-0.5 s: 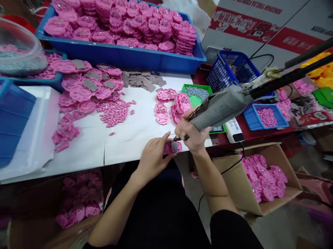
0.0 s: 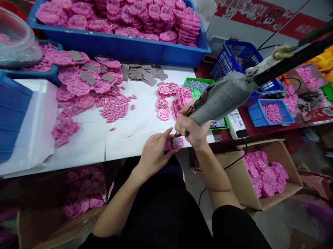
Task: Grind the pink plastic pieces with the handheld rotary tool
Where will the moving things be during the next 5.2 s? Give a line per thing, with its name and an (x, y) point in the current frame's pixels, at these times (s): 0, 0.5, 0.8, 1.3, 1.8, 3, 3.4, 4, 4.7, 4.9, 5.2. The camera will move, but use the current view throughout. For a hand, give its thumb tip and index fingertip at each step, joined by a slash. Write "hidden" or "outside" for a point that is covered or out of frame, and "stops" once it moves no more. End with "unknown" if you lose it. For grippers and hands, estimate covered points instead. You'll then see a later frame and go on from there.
gray electric rotary tool: (221, 99) (222, 99) (249, 96) (298, 115) (299, 113) hidden (229, 116) (277, 124) (248, 115) (247, 115) (244, 114)
left hand: (174, 148)/(173, 128) (174, 148)/(173, 128) (175, 147)/(175, 129) (167, 145)/(172, 139) (166, 144)/(171, 136) (174, 147)/(174, 140) (175, 147)/(174, 140) (175, 149)/(177, 140) (178, 149)/(176, 135) stops
right hand: (178, 113)/(184, 113) (176, 115)/(182, 112) (192, 112)/(198, 109) (232, 116)/(236, 114) (223, 118)/(228, 115) unknown

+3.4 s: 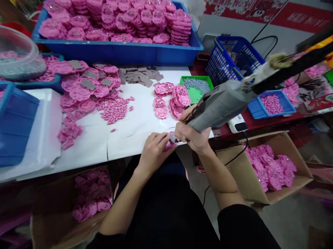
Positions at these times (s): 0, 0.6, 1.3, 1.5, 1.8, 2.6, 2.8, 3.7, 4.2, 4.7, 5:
gray electric rotary tool: (220, 106) (264, 107) (237, 103) (236, 103) (233, 102) (235, 103) (232, 103) (238, 103) (293, 89) (309, 81) (311, 76)
pink plastic piece with gray plate: (171, 140) (174, 143) (171, 142) (171, 143) (171, 142) (172, 142) (171, 142) (171, 143) (170, 144) (167, 141) (147, 139)
left hand: (175, 144)/(173, 136) (175, 146)/(176, 136) (178, 145)/(175, 132) (178, 145)/(174, 131) (177, 146)/(174, 131) (177, 147)/(173, 131) (177, 147)/(173, 131) (177, 147)/(173, 131) (172, 142)/(176, 138) (170, 140)/(170, 141) (143, 132)/(152, 134)
right hand: (181, 122)/(186, 118) (200, 116)/(203, 114) (187, 115)/(194, 113) (187, 115)/(193, 112) (186, 114)/(193, 112) (186, 117)/(193, 113) (186, 116)/(192, 112) (191, 113)/(197, 111) (242, 91)/(251, 93) (254, 96)/(277, 91) (257, 95)/(284, 86)

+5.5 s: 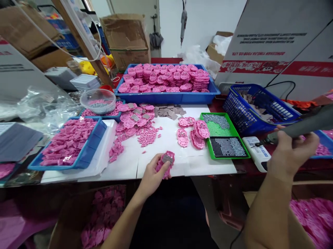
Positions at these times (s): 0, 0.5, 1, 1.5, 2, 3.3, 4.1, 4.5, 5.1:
gray electric rotary tool: (312, 124) (332, 146) (319, 143) (313, 136) (315, 140) (315, 141) (279, 123) (278, 122) (281, 123)
pink plastic piece with gray plate: (165, 164) hidden hidden hidden hidden (128, 117) stops
pink plastic piece: (182, 138) (182, 138) (180, 146) (181, 157) (181, 157) (181, 157) (187, 168) stops
small gray plate: hidden hidden hidden hidden (171, 122) (165, 174) (188, 162) stops
left hand: (169, 159)/(168, 158) (136, 107)/(129, 103) (186, 157)/(186, 151) (174, 121)/(172, 118) (168, 122)/(171, 123) (163, 176)/(166, 169) (187, 165)/(192, 162) stops
right hand: (276, 134)/(300, 130) (279, 142)/(282, 138) (257, 147)/(264, 141) (254, 140)/(260, 136) (256, 143)/(264, 138) (264, 138)/(266, 136) (242, 126)/(245, 127) (239, 128)/(242, 126) (239, 129)/(244, 126)

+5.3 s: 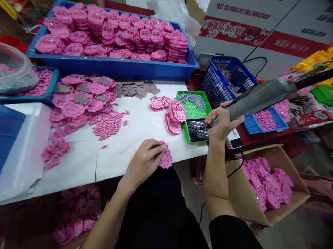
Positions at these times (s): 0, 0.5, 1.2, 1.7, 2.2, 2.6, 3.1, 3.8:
gray electric rotary tool: (259, 98) (257, 122) (228, 118) (222, 119) (222, 119) (217, 118) (210, 118) hidden
right hand: (218, 107)/(222, 106) (202, 126)/(206, 123) (179, 131)/(185, 126) (177, 131)/(182, 127) (176, 131)/(181, 127) (175, 130)/(180, 127) (169, 130)/(176, 127) unknown

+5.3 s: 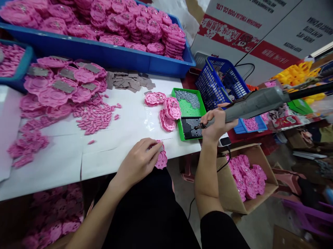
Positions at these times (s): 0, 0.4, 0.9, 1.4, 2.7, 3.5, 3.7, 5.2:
gray electric rotary tool: (254, 104) (251, 103) (235, 123) (204, 117) (204, 125) (194, 119) hidden (260, 120)
left hand: (157, 152)/(165, 145) (159, 151)/(162, 142) (158, 149)/(163, 143) (156, 147)/(161, 147) (154, 148)/(159, 140) stops
right hand: (215, 109)/(220, 107) (213, 108)/(218, 108) (182, 131)/(189, 125) (161, 129)/(167, 122) (157, 133)/(165, 127) (151, 133)/(155, 125) unknown

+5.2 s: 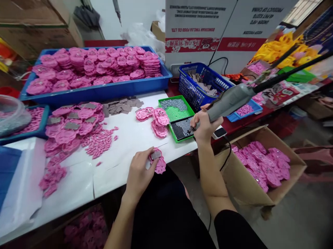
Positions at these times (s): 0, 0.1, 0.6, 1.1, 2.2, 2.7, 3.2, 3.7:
gray electric rotary tool: (229, 102) (226, 100) (220, 99) (219, 96) (180, 113) (176, 112) (232, 93) (221, 94)
left hand: (157, 158)/(154, 146) (157, 158)/(152, 145) (157, 158)/(159, 154) (158, 158)/(159, 154) (160, 155)/(160, 147) (159, 156)/(159, 146) (160, 156)/(162, 152) (160, 157)/(162, 152)
right hand: (199, 111)/(203, 108) (197, 110)/(200, 107) (193, 110)/(197, 107) (192, 107)/(196, 107) (153, 128)/(159, 124) (150, 130)/(157, 126) (193, 108)/(199, 104) (193, 108)/(196, 105)

